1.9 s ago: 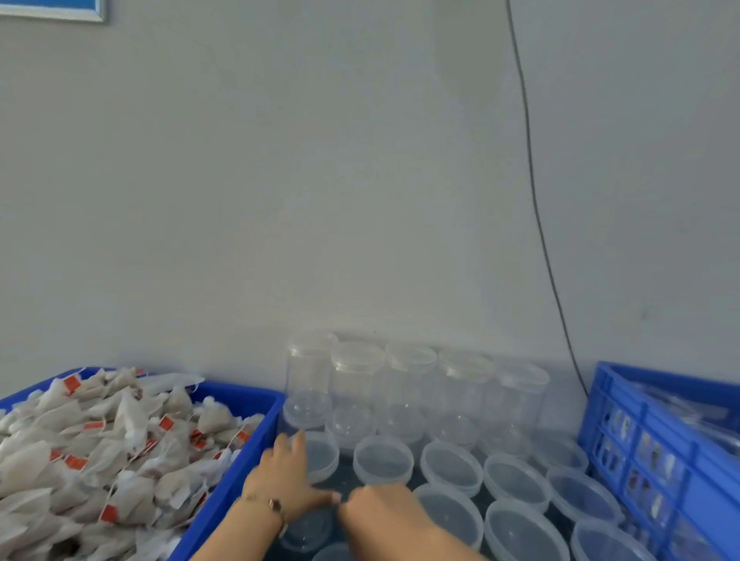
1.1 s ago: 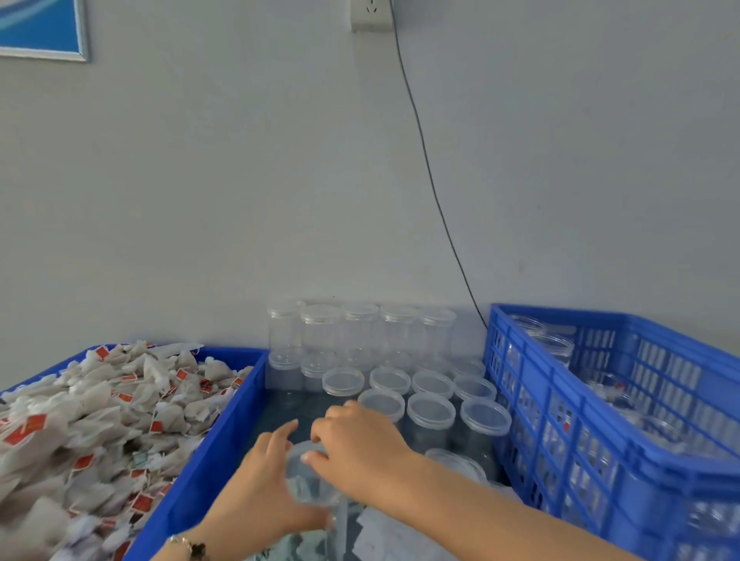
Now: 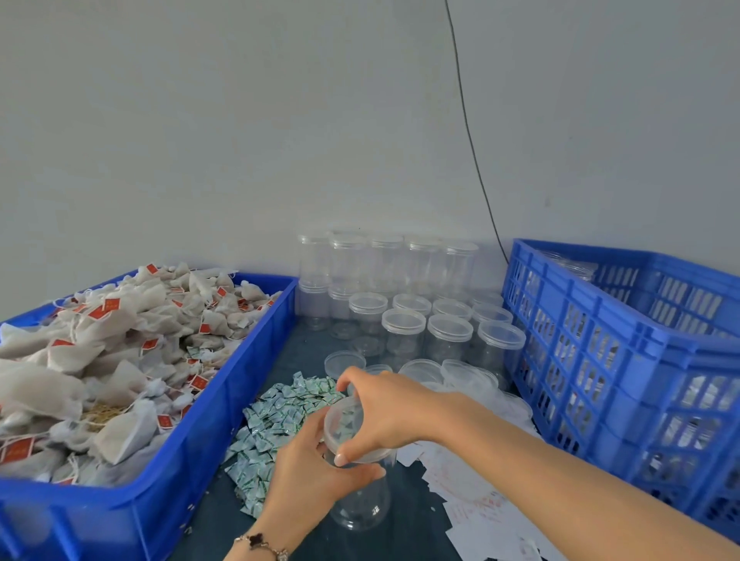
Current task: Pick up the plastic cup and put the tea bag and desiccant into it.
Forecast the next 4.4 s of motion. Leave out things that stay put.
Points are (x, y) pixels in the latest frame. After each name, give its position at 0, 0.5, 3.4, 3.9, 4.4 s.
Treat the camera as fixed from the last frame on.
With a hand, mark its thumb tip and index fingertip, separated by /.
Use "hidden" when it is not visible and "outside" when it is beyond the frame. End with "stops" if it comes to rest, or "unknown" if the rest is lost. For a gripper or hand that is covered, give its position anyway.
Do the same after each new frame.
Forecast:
clear plastic cup: (360, 478) (357, 473) (305, 369) (301, 360) (298, 351)
white tea bag: hidden hidden (121, 382) (118, 382) (211, 313)
left hand: (380, 482)/(351, 414) (376, 476)/(352, 429) (318, 350)/(293, 339) unknown
right hand: (331, 459)/(333, 385) (330, 446)/(342, 419) (286, 317)/(283, 321) (148, 384)/(161, 380) (224, 281)/(205, 286)

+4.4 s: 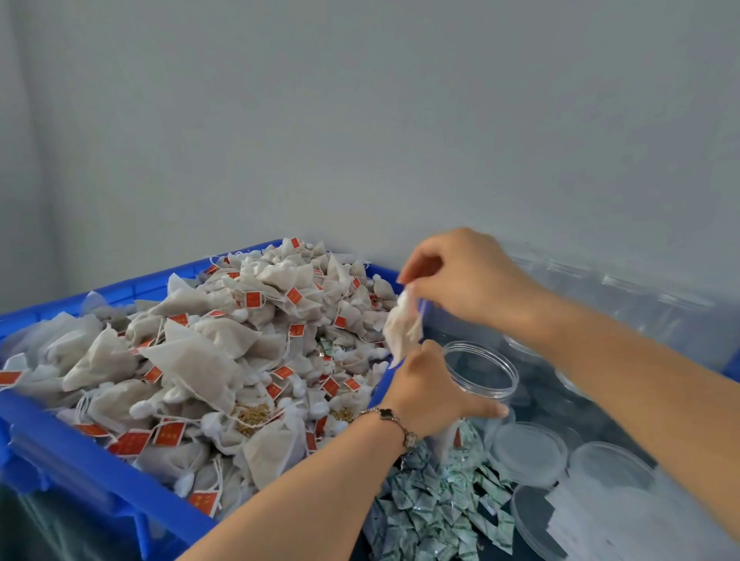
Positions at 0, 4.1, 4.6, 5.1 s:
clear plastic cup: (473, 396) hidden hidden (455, 384)
white tea bag: hidden hidden (292, 346) (428, 299)
right hand: (414, 285)/(398, 288) (284, 309)/(274, 289) (292, 328)/(292, 327) (439, 285)/(430, 279)

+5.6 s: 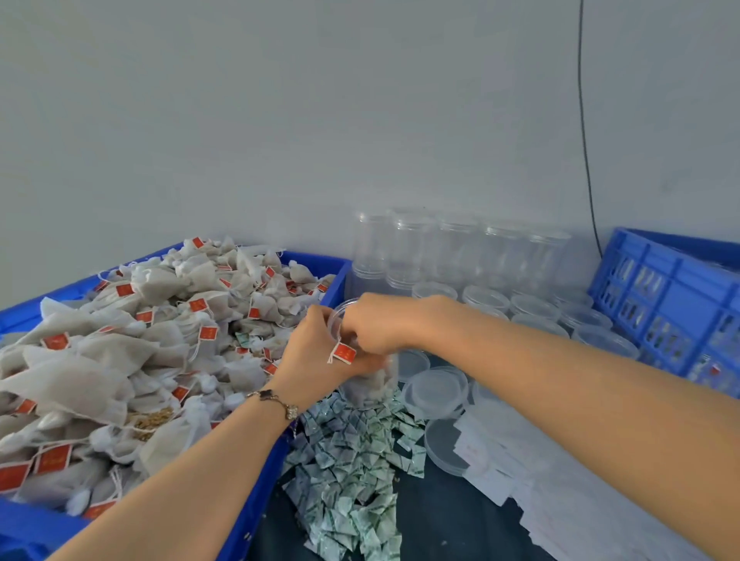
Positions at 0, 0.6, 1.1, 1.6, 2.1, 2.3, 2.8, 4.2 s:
clear plastic cup: (368, 368) (361, 353) (365, 357) (417, 368) (476, 472) (465, 472) (471, 475) (507, 391)
white tea bag: (362, 359) (363, 348) (361, 347) (438, 372) (526, 476) (516, 471) (517, 469) (630, 351)
small green desiccant packet: hidden (392, 450) (379, 299) (449, 389) (532, 496) (518, 487) (521, 486) hidden
white paper label: hidden hidden hidden hidden hidden outside outside (673, 370)
left hand: (388, 361)/(343, 323) (385, 356)/(339, 343) (390, 367)/(347, 341) (477, 406)/(464, 350) (575, 533)/(519, 466) (566, 534)/(497, 445) (571, 535)/(496, 443) (692, 421)/(614, 349)
right hand: (359, 335)/(357, 341) (399, 458)/(395, 449) (390, 309)/(381, 306) (509, 349)/(482, 349) (647, 538)/(618, 526) outside outside/(612, 554) (672, 358)/(673, 384)

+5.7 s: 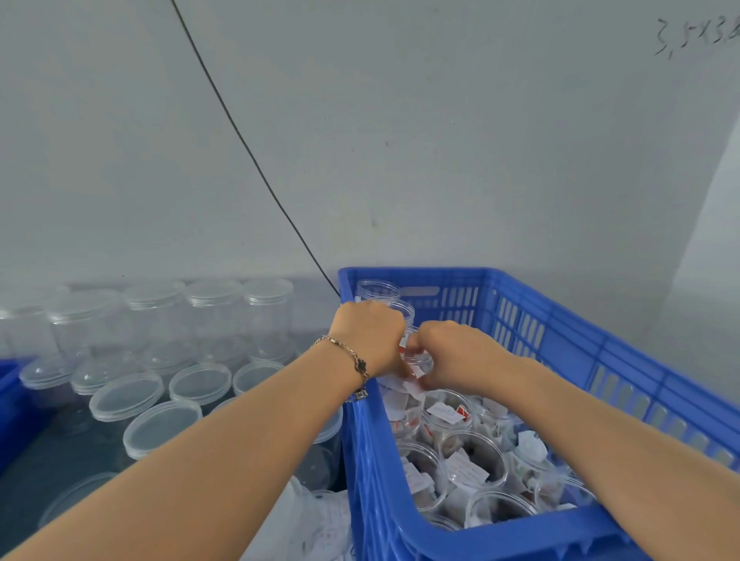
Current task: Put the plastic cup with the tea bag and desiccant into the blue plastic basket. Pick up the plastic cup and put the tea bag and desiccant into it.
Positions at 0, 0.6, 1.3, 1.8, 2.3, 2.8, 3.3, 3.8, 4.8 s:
clear plastic cup: (406, 377) (406, 370) (417, 339) (417, 339) (417, 339) (417, 339) (417, 339) (417, 339) hidden
clear plastic cup: (92, 341) (92, 341) (92, 341) (92, 341) (92, 338) (60, 393) outside outside outside
round plastic lid: (81, 304) (81, 304) (81, 304) (81, 304) (79, 305) (31, 349) outside outside outside
white paper label: (414, 361) (414, 345) hidden hidden hidden hidden hidden hidden hidden
left hand: (417, 367)/(381, 345) (371, 331)/(354, 328) (51, 372)/(44, 376) (57, 378)/(49, 358) (102, 361)/(77, 343) (70, 415)/(56, 392) outside outside outside
right hand: (409, 379)/(401, 352) (412, 334)/(405, 333) (207, 341)/(203, 347) (78, 367)/(83, 364) (89, 362)/(99, 337) (53, 424)/(83, 378) outside outside outside

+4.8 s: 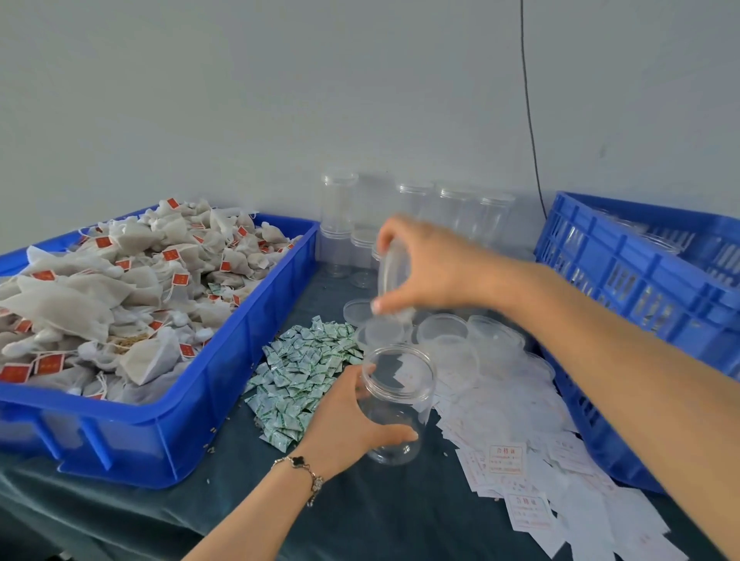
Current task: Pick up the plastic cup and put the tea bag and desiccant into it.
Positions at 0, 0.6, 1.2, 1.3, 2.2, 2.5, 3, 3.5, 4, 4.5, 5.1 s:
clear plastic cup: (395, 405) (386, 391) (303, 288) (276, 264) (212, 209) (192, 192) (217, 191) (191, 200) (196, 209) (98, 223) (137, 214)
round plastic lid: (394, 278) (440, 332) stops
white tea bag: hidden hidden hidden hidden hidden (257, 208) (240, 260) (218, 258) hidden hidden hidden
white tea bag: hidden hidden hidden hidden hidden hidden hidden (233, 253) (222, 243) hidden hidden
white tea bag: hidden hidden hidden hidden hidden hidden hidden hidden hidden (204, 308) (158, 226)
left hand: (416, 439)/(386, 377) (420, 423)/(389, 365) (348, 314)/(323, 262) (338, 295)/(304, 248) unknown
right hand: (380, 308)/(394, 258) (423, 328)/(422, 316) (370, 256)/(358, 257) (347, 227)/(334, 226) unknown

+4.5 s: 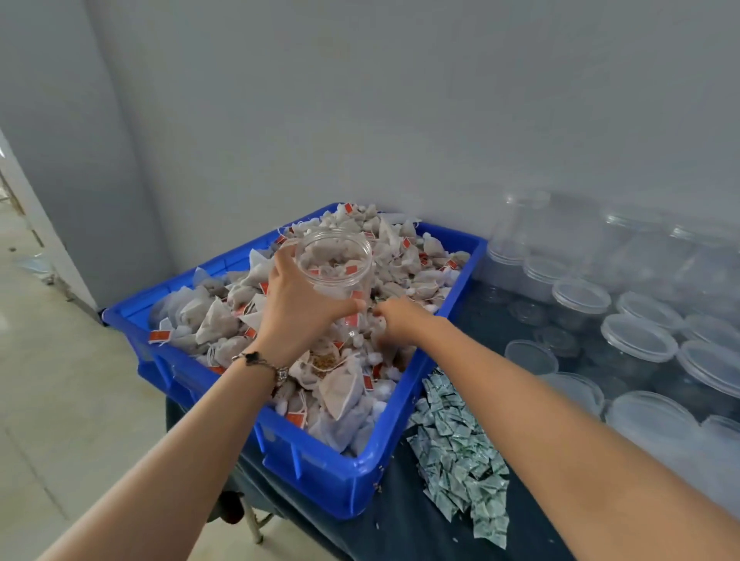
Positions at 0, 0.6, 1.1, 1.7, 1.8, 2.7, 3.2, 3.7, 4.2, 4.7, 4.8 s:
clear plastic cup: (336, 275) (359, 265) (335, 257) (342, 242) (326, 247) (533, 328) (567, 462) (514, 445) (620, 488) (628, 518) (628, 520)
white tea bag: (375, 327) (358, 254) hidden hidden hidden hidden hidden hidden hidden hidden hidden
white tea bag: hidden hidden (365, 258) (343, 229) hidden hidden hidden hidden hidden hidden hidden
white tea bag: hidden hidden hidden hidden (359, 280) (569, 224) (577, 439) (526, 423) (631, 464) (633, 498) (634, 495)
small green desiccant packet: hidden hidden hidden hidden hidden hidden hidden (526, 435) (666, 429) (657, 467) (657, 470)
left hand: (368, 302)/(300, 245) (379, 288)/(325, 229) (361, 280)/(301, 224) (368, 267)/(308, 211) (354, 267)/(291, 210) (562, 356)/(512, 278) (598, 512)/(538, 403) (549, 487)/(498, 387) (660, 557)/(593, 437) outside/(609, 469) outside/(607, 471)
right hand: (381, 331)/(377, 321) (372, 203)/(374, 211) (373, 248)/(371, 251) (384, 232)/(369, 225) (361, 279)/(344, 270) (601, 207)/(577, 194) (605, 417)/(576, 404) (537, 512)/(542, 504) (679, 455)/(691, 455) (679, 471)/(649, 461) (669, 461)/(649, 467)

